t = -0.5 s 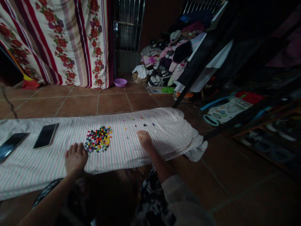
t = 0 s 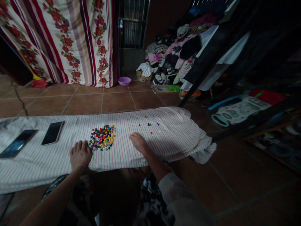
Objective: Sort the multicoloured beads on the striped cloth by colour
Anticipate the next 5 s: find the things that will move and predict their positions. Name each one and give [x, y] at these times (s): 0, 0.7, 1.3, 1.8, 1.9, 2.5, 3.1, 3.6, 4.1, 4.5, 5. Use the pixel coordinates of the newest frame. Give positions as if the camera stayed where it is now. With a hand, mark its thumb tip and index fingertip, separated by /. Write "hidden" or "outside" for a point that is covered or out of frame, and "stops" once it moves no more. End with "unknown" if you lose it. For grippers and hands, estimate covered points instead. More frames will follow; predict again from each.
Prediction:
right hand: [131, 139]/[129, 141] [137, 139]/[132, 136] [143, 136]/[139, 135] [144, 138]/[141, 136] [141, 137]/[139, 135] [131, 140]/[128, 140] [152, 134]/[149, 133] [158, 133]/[155, 131] [162, 132]/[160, 130] [165, 135]/[163, 132] [166, 132]/[163, 131]

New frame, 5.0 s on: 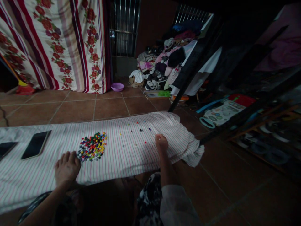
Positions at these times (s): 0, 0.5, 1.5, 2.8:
yellow bead: hidden hidden [106, 145] [117, 137]
right hand: [157, 137]/[155, 136] [109, 154]/[111, 157] [108, 148]/[104, 146] [118, 140]/[114, 139]

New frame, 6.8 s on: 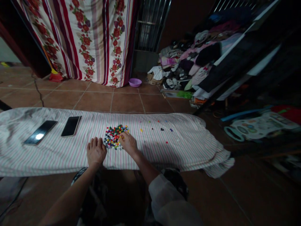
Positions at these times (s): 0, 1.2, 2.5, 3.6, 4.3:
yellow bead: [121, 137] [142, 130] stops
yellow bead: hidden hidden [126, 133] [143, 125] [144, 130]
right hand: [121, 138]/[119, 137] [144, 131]/[140, 128] [127, 137]/[124, 135] [144, 128]/[140, 125] [145, 131]/[141, 128]

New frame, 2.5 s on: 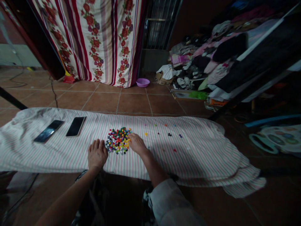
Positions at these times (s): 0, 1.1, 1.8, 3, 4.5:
yellow bead: [129, 136] [147, 129] [148, 134] stops
yellow bead: hidden hidden hidden [128, 143] [132, 138]
right hand: [130, 141]/[126, 139] [148, 132]/[145, 129] [150, 135]/[146, 132] [131, 146]/[127, 146] [134, 142]/[130, 140]

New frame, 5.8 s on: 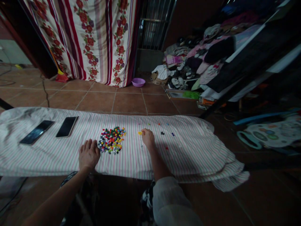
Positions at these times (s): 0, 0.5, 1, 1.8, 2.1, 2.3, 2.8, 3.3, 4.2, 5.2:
orange bead: hidden hidden hidden hidden hidden hidden [113, 139] [119, 134] [153, 134] [164, 125]
right hand: [144, 133]/[141, 132] [144, 133]/[140, 132] [144, 133]/[141, 131] [121, 142]/[117, 141] [116, 140]/[113, 140] [115, 139]/[113, 140] [114, 140]/[113, 140] [119, 136]/[118, 135] [152, 135]/[152, 134] [165, 126]/[163, 125]

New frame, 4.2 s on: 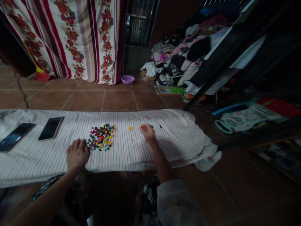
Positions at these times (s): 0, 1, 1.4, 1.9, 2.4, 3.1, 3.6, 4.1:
orange bead: [142, 127] [152, 119] [149, 118] stops
right hand: [141, 129]/[141, 127] [153, 120]/[151, 119] [152, 119]/[149, 119] [152, 120]/[148, 119] [140, 120]/[137, 119] [101, 137]/[97, 138] [103, 136]/[101, 139] [100, 138]/[100, 138]

